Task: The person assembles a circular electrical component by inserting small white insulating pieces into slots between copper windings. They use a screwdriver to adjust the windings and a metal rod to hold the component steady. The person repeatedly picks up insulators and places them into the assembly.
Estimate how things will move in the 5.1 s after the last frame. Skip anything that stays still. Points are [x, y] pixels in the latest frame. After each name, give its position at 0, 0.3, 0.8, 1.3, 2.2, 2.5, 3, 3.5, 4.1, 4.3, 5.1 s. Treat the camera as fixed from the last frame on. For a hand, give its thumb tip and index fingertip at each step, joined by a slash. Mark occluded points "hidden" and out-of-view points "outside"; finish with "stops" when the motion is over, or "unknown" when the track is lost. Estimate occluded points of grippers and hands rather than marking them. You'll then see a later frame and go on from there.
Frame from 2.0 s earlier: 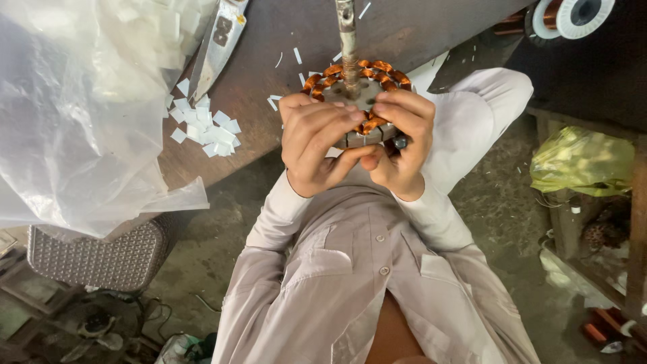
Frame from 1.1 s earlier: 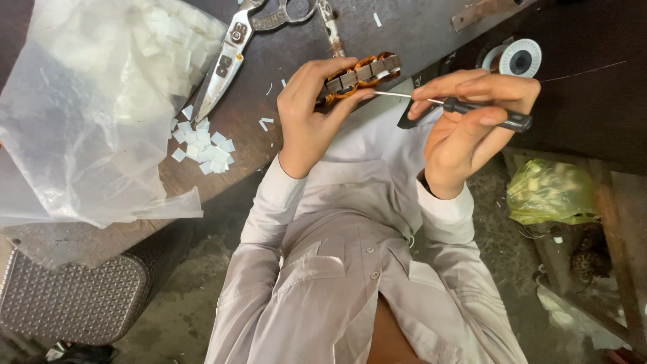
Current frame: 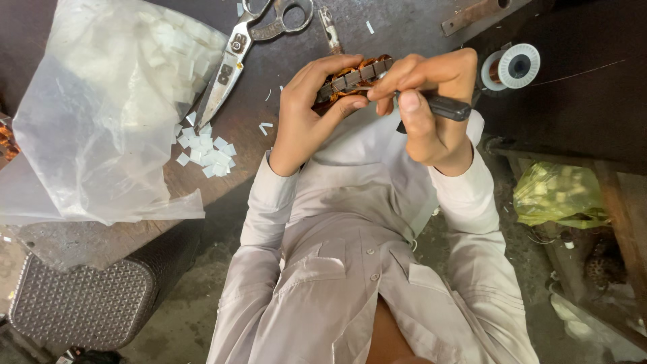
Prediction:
copper-wound stator with metal shaft: [352, 81] [348, 78] [342, 68] [338, 60] [323, 67] [340, 84] [339, 85] [338, 87] [335, 85] [334, 83] [342, 109]
black-handled screwdriver: [425, 102] [412, 99] [414, 77] [399, 58] [373, 27] stops
small white insulating piece: hidden hidden hidden hidden [215, 144] [354, 84] [352, 95] [353, 97] [348, 87] [344, 87] [325, 78]
left hand: [366, 103]/[352, 61] [358, 92]/[350, 61] [356, 84]/[339, 58] [335, 51]/[316, 33] [324, 70]/[316, 41] [351, 97]/[342, 64] [347, 103]/[340, 71] [349, 106]/[340, 75] [346, 101]/[338, 69] [347, 104]/[337, 68] [353, 132]/[331, 113]
right hand: [405, 93]/[416, 72] [391, 94]/[402, 76] [440, 77]/[433, 64] unknown

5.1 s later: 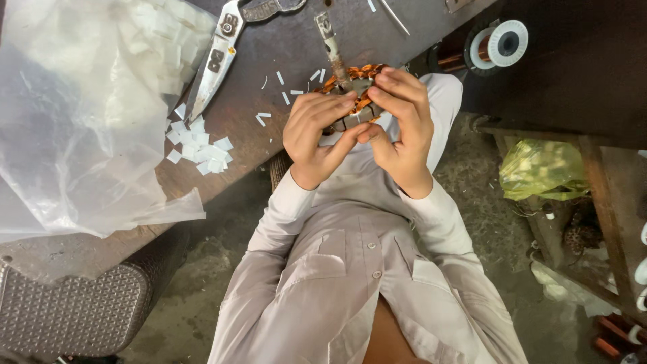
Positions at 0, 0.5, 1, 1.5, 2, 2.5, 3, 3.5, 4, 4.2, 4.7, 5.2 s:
copper-wound stator with metal shaft: [354, 99] [329, 82] [334, 84] [345, 79] [342, 72] [328, 69] [338, 62] [335, 61] [350, 59] [355, 62] [357, 55] [363, 56]
small white insulating piece: [337, 67] [324, 61] [326, 78] [341, 69] [344, 59] [331, 53] hidden hidden hidden [359, 38] [361, 38] [367, 41]
small white insulating piece: hidden hidden hidden hidden hidden hidden hidden hidden hidden hidden [382, 78] [376, 65]
left hand: [365, 123]/[344, 103] [342, 154]/[339, 122] [332, 104]/[314, 72] [336, 98]/[328, 66] [342, 93]/[332, 64] [333, 80]/[318, 54] [353, 65]/[336, 39] [346, 63]/[329, 36] [353, 61]/[344, 33] [358, 63]/[351, 35] [357, 66]/[350, 36] [365, 70]/[361, 36]
right hand: [348, 128]/[372, 88] [329, 105]/[338, 61] [343, 88]/[345, 62] [358, 83]/[362, 58] [357, 78]/[363, 77] [346, 80]/[347, 76] [217, 153]/[204, 152] [219, 154]/[204, 152] [217, 158]/[191, 153] [219, 162]/[197, 161] [385, 82]/[392, 82] [388, 75]/[385, 72]

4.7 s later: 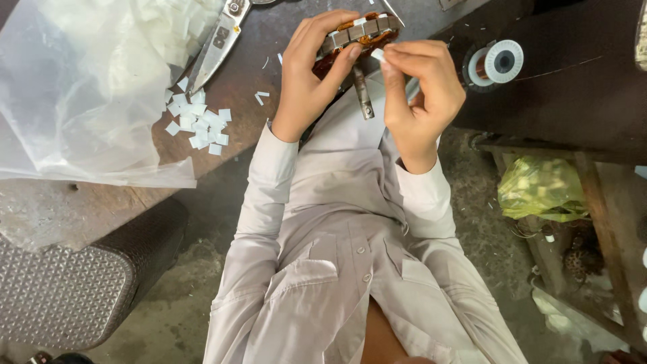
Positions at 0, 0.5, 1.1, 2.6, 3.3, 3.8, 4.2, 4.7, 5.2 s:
copper-wound stator with metal shaft: [356, 38] [362, 39] [361, 38] [364, 35] [350, 73] [357, 72] [354, 80] [368, 84] [365, 73]
small white insulating piece: [360, 21] [366, 25] [368, 24] [370, 23] hidden hidden hidden hidden [365, 68]
small white insulating piece: [378, 55] [374, 49] [373, 43] [375, 40] [344, 85] [353, 82] [355, 91] [365, 101] [366, 84]
left hand: [356, 49]/[350, 18] [363, 53]/[360, 19] [364, 52]/[361, 18] [359, 58]/[360, 16] [346, 63]/[336, 57] [346, 62]/[338, 53] [351, 68]/[342, 59] [354, 93]/[348, 70] [357, 67]/[356, 50]
right hand: [381, 60]/[386, 57] [385, 60]/[381, 54] [379, 58]/[377, 46] [376, 53]/[372, 47] [343, 101]/[350, 54] [344, 95]/[360, 55] [344, 102]/[358, 59] [354, 109]/[363, 67] [356, 96]/[365, 57]

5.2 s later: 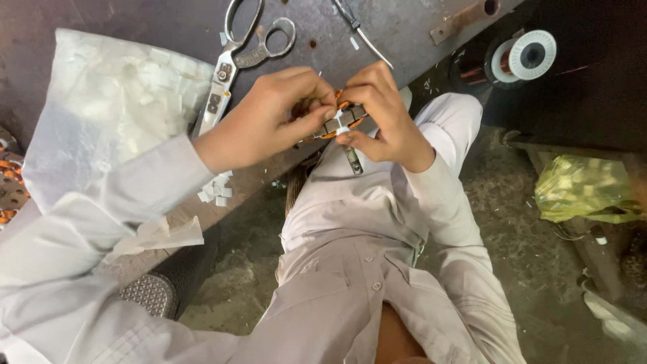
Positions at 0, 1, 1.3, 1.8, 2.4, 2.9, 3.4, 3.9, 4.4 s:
copper-wound stator with metal shaft: [340, 119] [333, 112] [332, 113] [333, 115] [333, 107] [308, 103] [295, 94] [294, 93] [289, 90]
black-handled screwdriver: [357, 27] [357, 27] [357, 27] [357, 27] [357, 27] [357, 27] [357, 27] [339, 1] [344, 108]
small white insulating piece: [339, 114] [334, 122] [339, 129] [340, 125] hidden hidden hidden hidden hidden
left hand: [328, 118]/[327, 100] [342, 145]/[328, 112] [346, 143]/[332, 117] [346, 143]/[329, 116] [318, 114]/[321, 80] [293, 111]/[279, 95] [311, 122]/[275, 93] [293, 91]/[269, 68] [279, 81]/[254, 58]
right hand: [333, 141]/[341, 99] [333, 164]/[343, 104] [337, 165]/[347, 109] [337, 158]/[349, 105] [366, 36]/[368, 32] [339, 97]/[331, 89] [331, 118]/[316, 98] [346, 4]/outside [368, 123]/[370, 114]

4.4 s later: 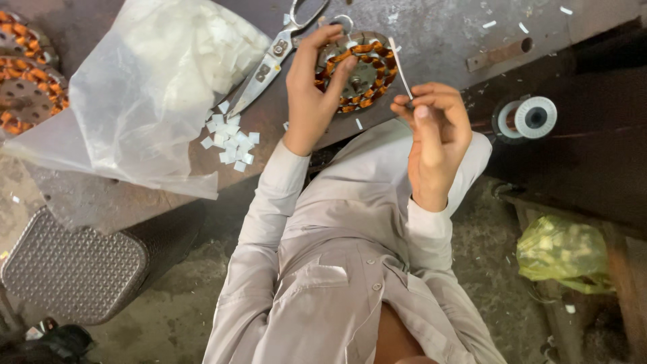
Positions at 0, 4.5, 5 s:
copper-wound stator with metal shaft: [356, 73] hidden [365, 90]
right hand: [420, 111]/[424, 104] [372, 90]/[370, 99] [413, 66]/[428, 70]

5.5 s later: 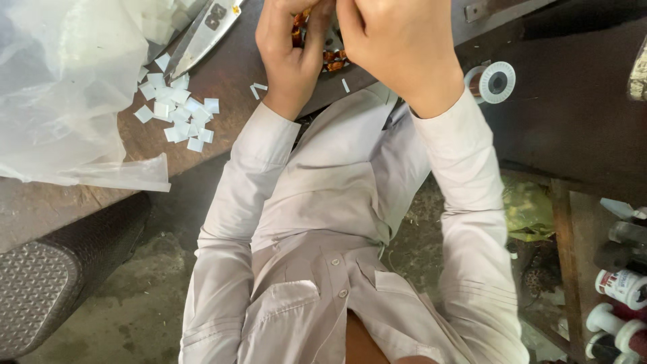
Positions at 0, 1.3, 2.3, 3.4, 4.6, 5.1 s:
copper-wound stator with metal shaft: [326, 40] [365, 93] outside [465, 314] outside outside
black-handled screwdriver: hidden hidden hidden [542, 344] outside outside
left hand: [322, 3]/[315, 3] [363, 119]/[348, 66] outside [479, 360]/outside outside outside
right hand: outside/[365, 17] [380, 104]/[405, 67] outside [462, 317]/[523, 295] outside outside

